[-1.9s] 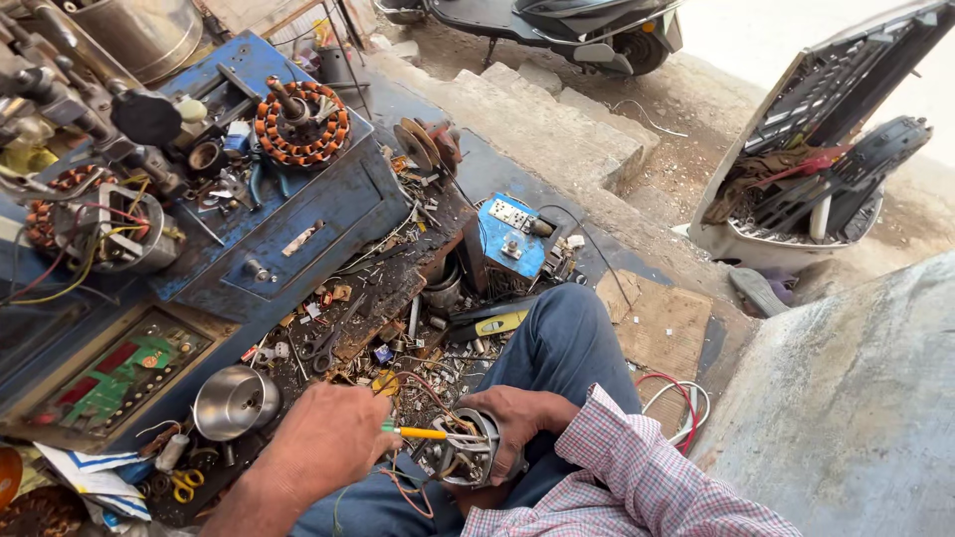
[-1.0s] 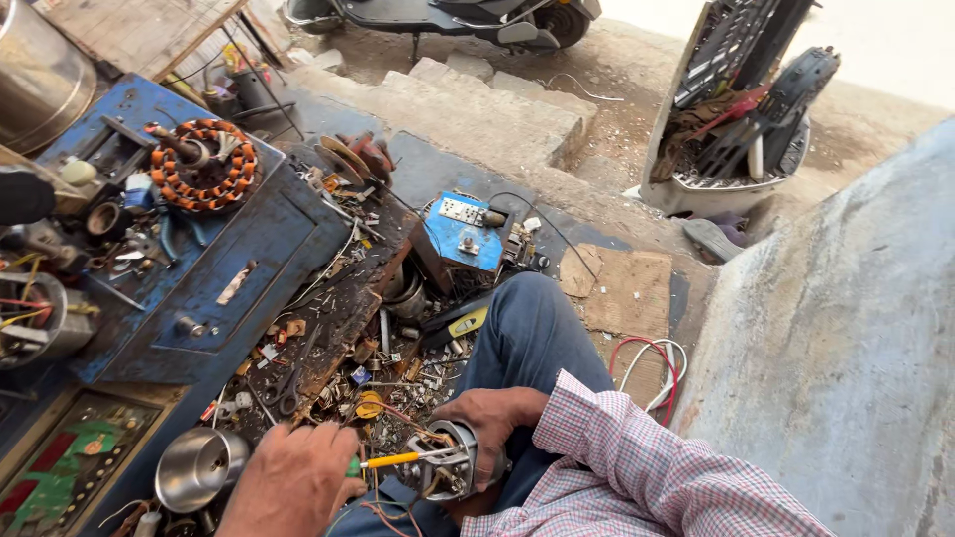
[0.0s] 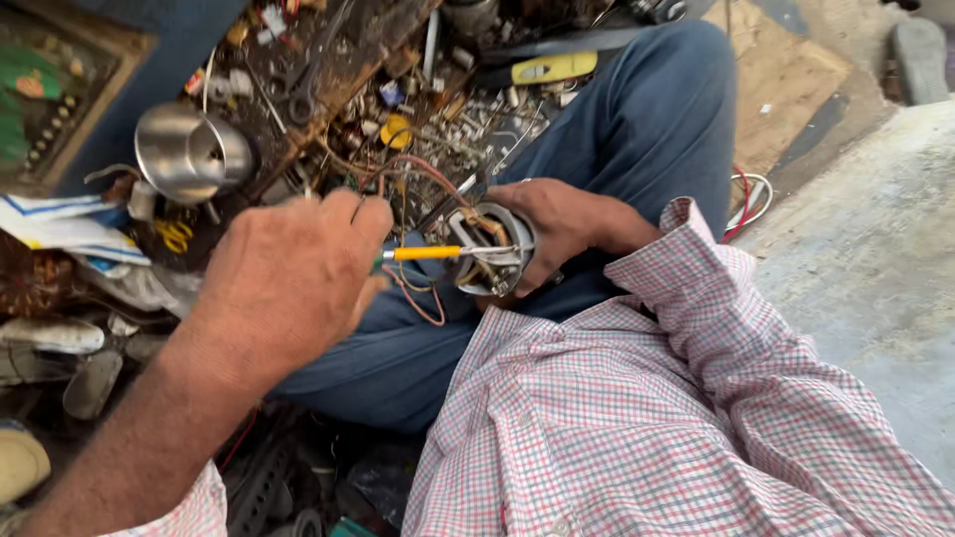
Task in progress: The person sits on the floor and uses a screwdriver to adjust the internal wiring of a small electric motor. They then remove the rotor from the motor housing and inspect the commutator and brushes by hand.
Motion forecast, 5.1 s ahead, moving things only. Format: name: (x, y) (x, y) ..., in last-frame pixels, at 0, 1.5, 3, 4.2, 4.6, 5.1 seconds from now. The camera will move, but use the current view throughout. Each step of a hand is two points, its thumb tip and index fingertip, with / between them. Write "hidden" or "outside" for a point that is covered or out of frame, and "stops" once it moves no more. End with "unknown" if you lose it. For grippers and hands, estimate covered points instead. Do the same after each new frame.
screwdriver with green handle and yellow sleeve: (418, 254) (621, 206) (195, 261) (284, 377) (362, 416) (383, 397)
small electric motor with loose wires: (491, 249) (500, 222) (490, 261) (477, 282) (485, 274) (487, 269)
left hand: (396, 282)/(367, 240) (545, 233)/(543, 201) (276, 279)/(274, 279) (339, 411)/(322, 381) (314, 498)/(272, 450) (330, 469)/(299, 427)
right hand: (530, 289)/(488, 215) (559, 290)/(501, 211) (544, 321)/(486, 222) (546, 338)/(441, 234) (563, 323)/(460, 236) (563, 320)/(460, 237)

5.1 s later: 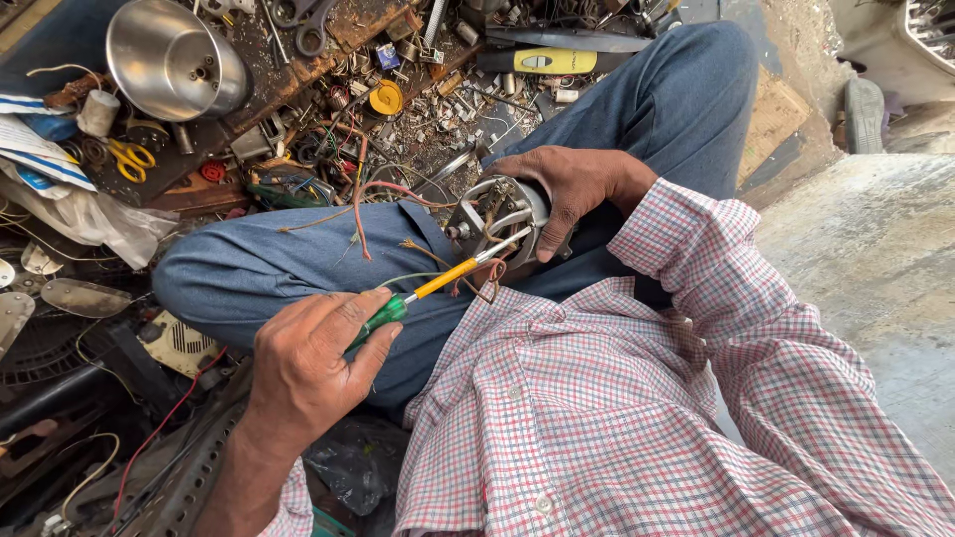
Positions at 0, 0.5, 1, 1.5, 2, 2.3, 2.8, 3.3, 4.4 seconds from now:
screwdriver with green handle and yellow sleeve: (439, 282) (430, 277) (431, 279) (441, 280) (481, 277) (484, 281) (486, 276) (481, 275) (483, 269)
small electric motor with loose wires: (500, 222) (500, 219) (502, 220) (499, 221) (517, 223) (524, 227) (528, 216) stops
left hand: (395, 328)/(383, 292) (387, 319)/(371, 290) (389, 316)/(374, 289) (382, 316)/(382, 292) (472, 310)/(420, 308) (454, 340)/(409, 330) (447, 334)/(434, 283) (441, 333)/(429, 284) (453, 298)/(415, 318)
right hand: (552, 263)/(481, 197) (548, 263)/(483, 195) (548, 263)/(484, 196) (545, 268)/(486, 198) (567, 271)/(496, 193) (574, 273)/(504, 198) (582, 264)/(510, 192) (581, 262)/(514, 191) (571, 253)/(514, 183)

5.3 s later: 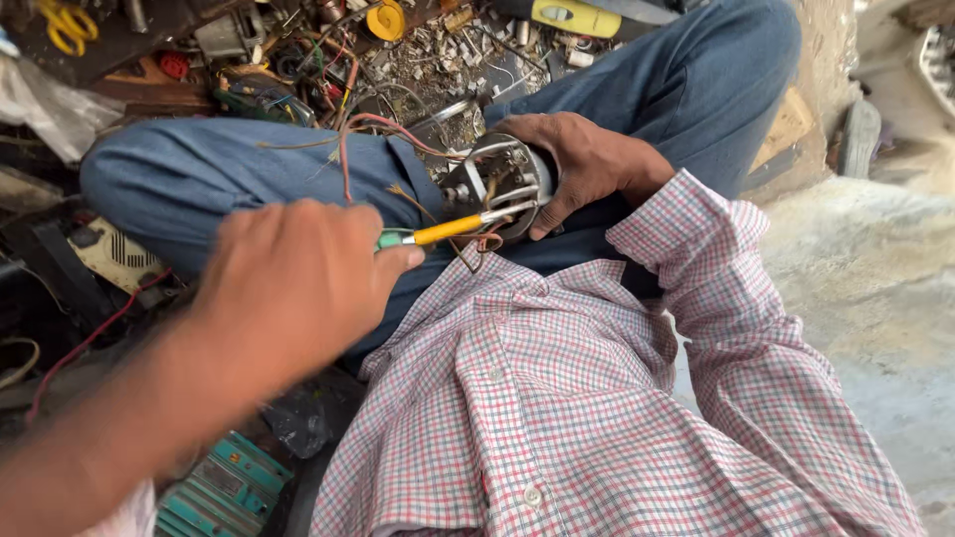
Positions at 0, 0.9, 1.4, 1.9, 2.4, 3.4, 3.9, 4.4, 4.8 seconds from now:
screwdriver with green handle and yellow sleeve: (440, 231) (438, 229) (437, 232) (436, 232) (430, 225) (429, 215) (427, 226) (425, 211) (424, 212)
left hand: (403, 265)/(346, 267) (403, 251)/(339, 255) (419, 269)/(368, 251) (391, 237)/(376, 226) (421, 249)/(363, 233) (405, 232)/(370, 203) (399, 251)/(346, 222) (384, 231)/(344, 197) (387, 202)/(338, 201)
right hand: (543, 242)/(491, 158) (542, 244)/(488, 144) (539, 244)/(485, 152) (537, 239)/(486, 152) (531, 244)/(479, 150) (532, 241)/(483, 152) (527, 241)/(487, 158) stops

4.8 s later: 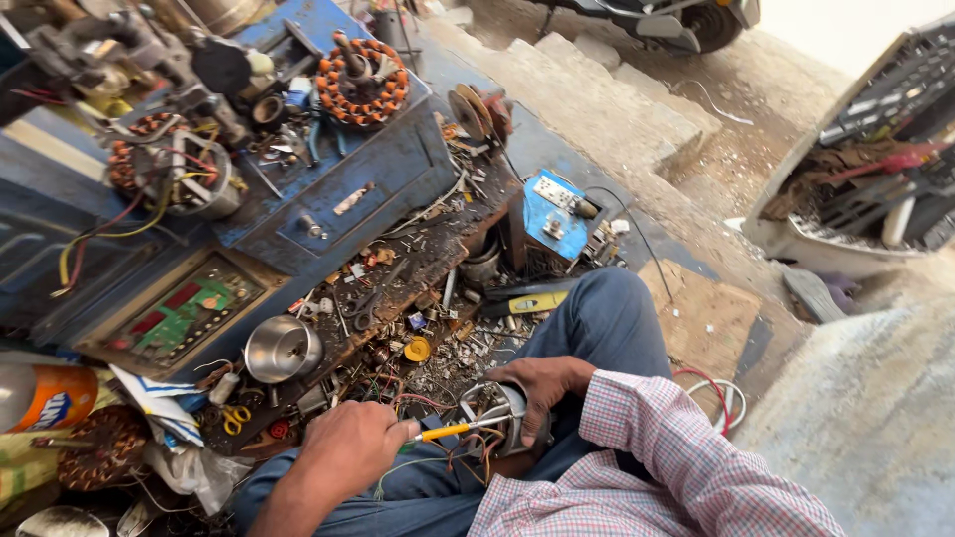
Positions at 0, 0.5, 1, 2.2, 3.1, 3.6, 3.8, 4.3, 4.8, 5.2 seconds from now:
screwdriver with green handle and yellow sleeve: (440, 433) (438, 431) (427, 433) (541, 418) (534, 432) (512, 401) (433, 302) (405, 217) (454, 377) (409, 402)
small electric motor with loose wires: (494, 416) (493, 417) (487, 417) (489, 395) (490, 393) (496, 398) (490, 404) (477, 376) (485, 413) (493, 427)
left hand: (413, 431)/(382, 443) (415, 454)/(388, 429) (391, 442)/(375, 440) (497, 410)/(498, 410) (513, 415)/(502, 403) (487, 392)/(478, 395) (422, 321)/(414, 320) (400, 236)/(393, 238) (477, 423)/(461, 397) (450, 430)/(435, 433)
right hand: (533, 444)/(485, 401) (532, 441)/(482, 396) (527, 441)/(481, 393) (532, 429)/(488, 388) (531, 432)/(486, 388) (532, 434)/(498, 391) (532, 427)/(483, 377) (514, 398)/(469, 356) (530, 434)/(481, 395) (506, 423)/(468, 399)

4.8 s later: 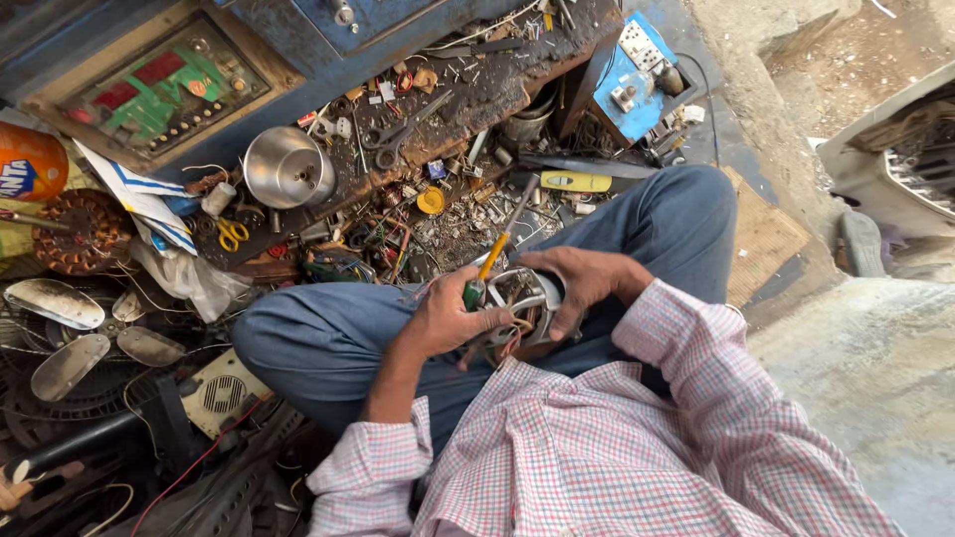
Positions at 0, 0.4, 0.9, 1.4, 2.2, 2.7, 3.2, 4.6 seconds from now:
screwdriver with green handle and yellow sleeve: (491, 261) (435, 276) (430, 277) (375, 303) (461, 366) (464, 365) (466, 364) (478, 359)
small electric motor with loose wires: (516, 306) (518, 320) (500, 317) (511, 325) (515, 322) stops
left hand: (509, 318)/(492, 282) (476, 316)/(456, 313) (478, 309)/(452, 321) (408, 333)/(384, 334) (419, 400)/(424, 370) (417, 398)/(424, 376) (422, 392)/(430, 372) (457, 381)/(419, 373)
right hand: (561, 339)/(513, 284) (533, 318)/(491, 279) (514, 361)/(498, 271) (545, 363)/(503, 283) (553, 365)/(505, 282) stops

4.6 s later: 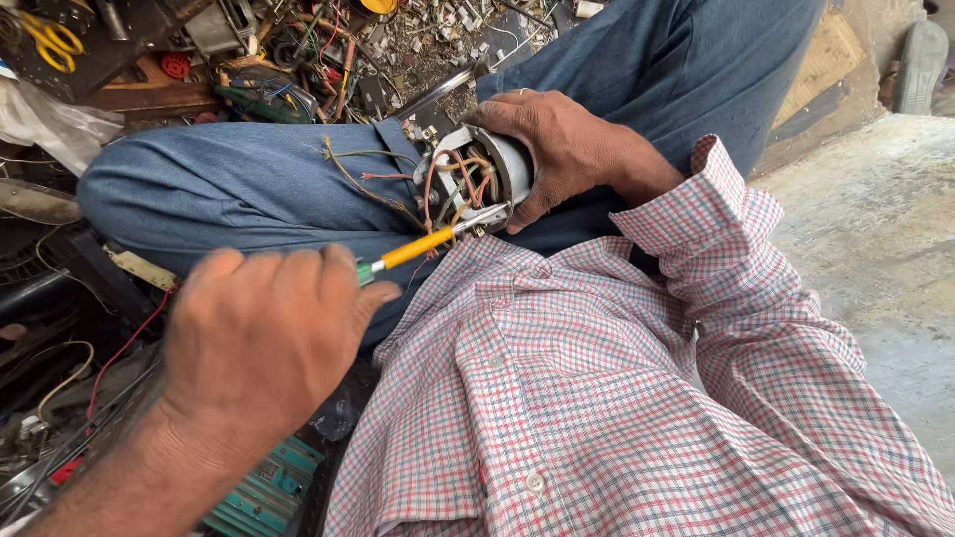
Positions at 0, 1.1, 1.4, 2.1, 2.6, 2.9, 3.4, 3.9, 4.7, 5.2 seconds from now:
screwdriver with green handle and yellow sleeve: (410, 251) (404, 248) (385, 266) (359, 267) (362, 258) (353, 261) (341, 271) (353, 248) (345, 246) (352, 243)
left hand: (380, 282)/(326, 272) (383, 295)/(317, 295) (328, 310)/(291, 284) (300, 298)/(215, 263) (299, 306)/(220, 249) (298, 288)/(204, 255) (274, 331)/(217, 266) (297, 293)/(196, 249) (285, 293)/(169, 241) (300, 289)/(169, 231)

